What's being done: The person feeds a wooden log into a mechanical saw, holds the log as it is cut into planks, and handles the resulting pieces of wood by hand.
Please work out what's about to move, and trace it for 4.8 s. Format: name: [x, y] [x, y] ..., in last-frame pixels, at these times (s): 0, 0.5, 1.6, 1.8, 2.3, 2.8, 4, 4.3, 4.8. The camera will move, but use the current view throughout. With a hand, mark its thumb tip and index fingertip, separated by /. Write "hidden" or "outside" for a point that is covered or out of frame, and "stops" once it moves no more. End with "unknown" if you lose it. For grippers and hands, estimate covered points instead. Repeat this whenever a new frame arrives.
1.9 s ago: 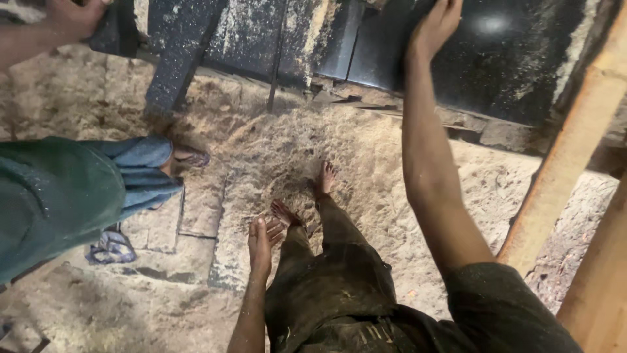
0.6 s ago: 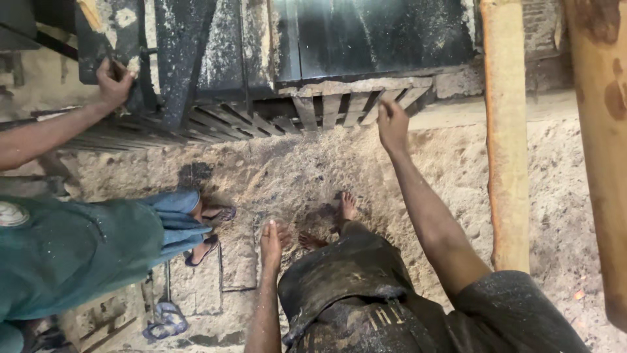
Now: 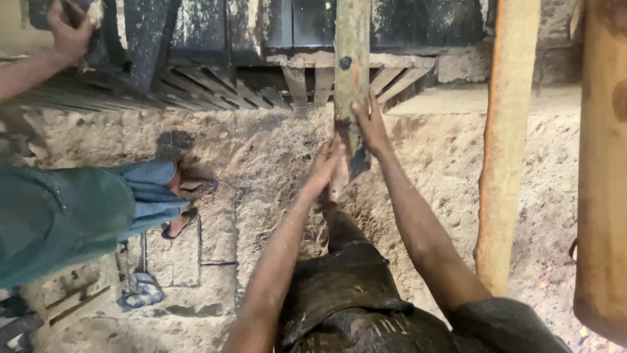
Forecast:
greenish bark slab with dark knot: [352, 69] [335, 189] [296, 157] [300, 137] [313, 85] [306, 88] hidden hidden hidden
long slab with pale face and grey bark: [507, 142] [507, 142] [507, 142] [507, 142] [507, 142] [507, 142] [507, 142] [492, 270] [461, 200]
left hand: [338, 150]/[334, 144] [326, 320]/[315, 300] [304, 274]/[298, 260] [305, 249]/[298, 235] [311, 165]/[303, 153] [307, 186]/[305, 177] [239, 220]/[236, 208] [232, 279]/[229, 268] [278, 272]/[272, 257]
right hand: [356, 104]/[375, 90] [311, 285]/[349, 247] [284, 241]/[318, 200] [284, 213]/[320, 174] [297, 126]/[336, 98] [319, 146]/[331, 130] [345, 168]/[362, 154] [448, 227]/[482, 222] [445, 218]/[476, 195]

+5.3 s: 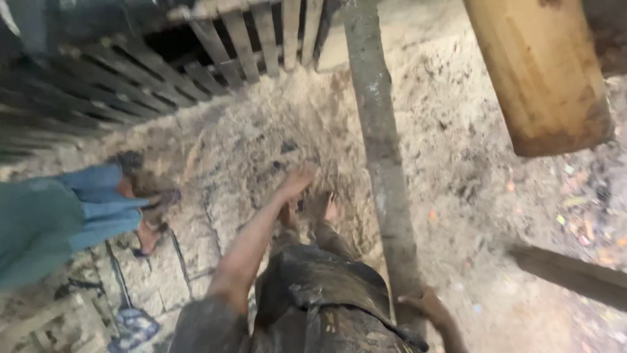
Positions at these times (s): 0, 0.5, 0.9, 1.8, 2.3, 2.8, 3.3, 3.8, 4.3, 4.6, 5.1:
long slab with pale face and grey bark: [382, 147] [350, 193] [366, 303] [290, 229] [281, 164] [301, 112] [294, 84] [294, 172] [298, 226] [318, 275] outside
left hand: [316, 173]/[314, 167] [365, 132]/[348, 126] [377, 257]/[365, 243] [326, 173]/[322, 172] [309, 89]/[277, 80] [336, 90]/[301, 74] [308, 80]/[283, 65] [337, 206]/[338, 201] [320, 239]/[305, 226] [351, 305]/[329, 293] outside/[361, 350]
right hand: [392, 296]/[400, 283] [381, 329]/[395, 319] outside [387, 351]/[397, 338] [378, 298]/[387, 287] [392, 246]/[400, 234] [369, 177]/[372, 161] [328, 175]/[333, 161] [308, 217]/[316, 198] [341, 288]/[345, 263] [365, 347]/[380, 311]

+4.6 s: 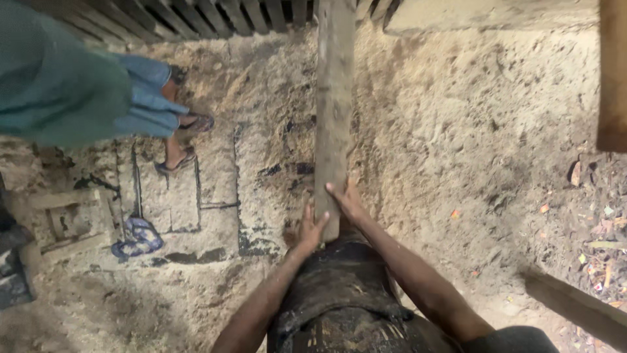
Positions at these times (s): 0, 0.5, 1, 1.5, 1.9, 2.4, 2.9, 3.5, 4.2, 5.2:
long slab with pale face and grey bark: [334, 113] [333, 174] [330, 168] [326, 155] [314, 127] [337, 72] [347, 11] outside outside outside
left hand: [328, 214]/[310, 201] [334, 278]/[322, 257] [331, 271]/[323, 255] [328, 248]/[320, 232] [319, 214]/[311, 201] [338, 160]/[330, 149] [349, 91]/[339, 87] [354, 33]/[348, 31] outside outside
right hand: [328, 188]/[337, 175] [331, 245]/[355, 224] [329, 243]/[350, 217] [327, 217]/[346, 193] [316, 180]/[334, 158] [337, 117]/[354, 99] [348, 45]/[366, 30] outside outside outside

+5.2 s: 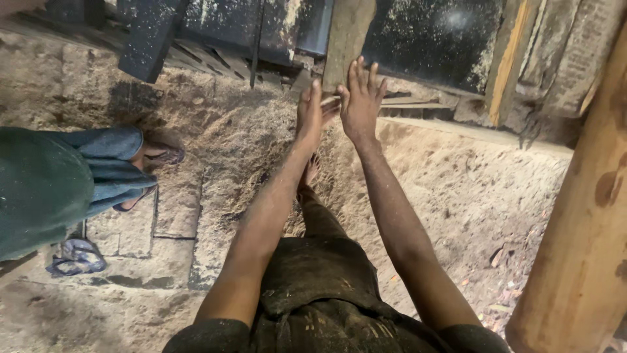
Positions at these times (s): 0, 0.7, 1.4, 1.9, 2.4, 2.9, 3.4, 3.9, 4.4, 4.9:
long slab with pale face and grey bark: [347, 41] outside hidden hidden [338, 106] [252, 242] outside outside [195, 238] [214, 141]
left hand: [318, 87]/[322, 87] [249, 163]/[253, 161] [253, 149]/[262, 148] [223, 162]/[234, 161] [225, 207]/[234, 200] [224, 290]/[230, 272] outside outside [182, 313]/[189, 296] [196, 213]/[198, 201]
right hand: [341, 85]/[353, 61] outside [365, 92]/[380, 72] [380, 61]/[386, 53] [318, 139]/[346, 130] [237, 292]/[257, 268] outside outside [179, 271]/[218, 249] [201, 152]/[245, 135]

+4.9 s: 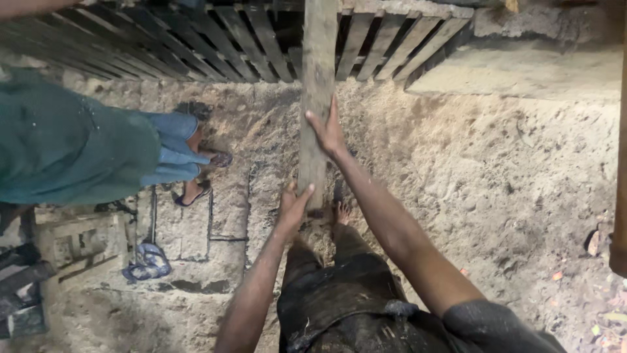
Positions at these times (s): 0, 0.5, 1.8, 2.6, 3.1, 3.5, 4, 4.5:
long slab with pale face and grey bark: [316, 103] [315, 68] outside hidden hidden hidden hidden hidden
narrow bark slab with orange stripe: [510, 6] [510, 6] [510, 6] [322, 60] [270, 141] [262, 120] [257, 57] [249, 33]
left hand: [313, 187]/[309, 182] [305, 180]/[302, 168] [247, 93]/[245, 92] [306, 131]/[309, 129] [283, 237]/[287, 232] [282, 218]/[287, 216] [282, 153]/[285, 159] [278, 133]/[285, 136]
right hand: [308, 114]/[340, 96] [305, 91]/[336, 73] outside [324, 101]/[338, 97] [275, 199]/[300, 181] [273, 174]/[296, 159] [272, 105]/[295, 98] [281, 97]/[295, 84]

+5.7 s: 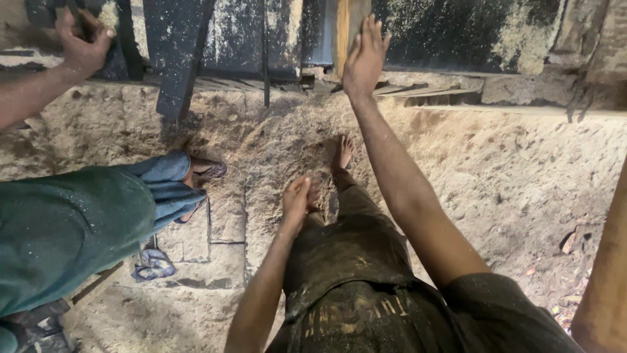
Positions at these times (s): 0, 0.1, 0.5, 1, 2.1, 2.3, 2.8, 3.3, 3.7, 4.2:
narrow bark slab with orange stripe: [351, 31] [353, 13] outside outside outside [388, 159] [385, 339] [347, 345] outside [318, 349]
left hand: [307, 179]/[310, 173] [300, 181]/[304, 176] [285, 184]/[292, 181] [251, 214]/[260, 206] [325, 229]/[326, 220] [351, 227]/[349, 212] [384, 303]/[368, 261] [350, 312]/[339, 290] [337, 334]/[333, 319] [323, 316]/[321, 308]
right hand: [359, 33]/[366, 16] [361, 16]/outside [377, 60]/[391, 38] [354, 265]/[360, 264] [394, 165]/[396, 154] [378, 161]/[373, 148] [368, 311]/[378, 292] [356, 315]/[362, 286] [337, 330]/[352, 300] [324, 310]/[339, 281]

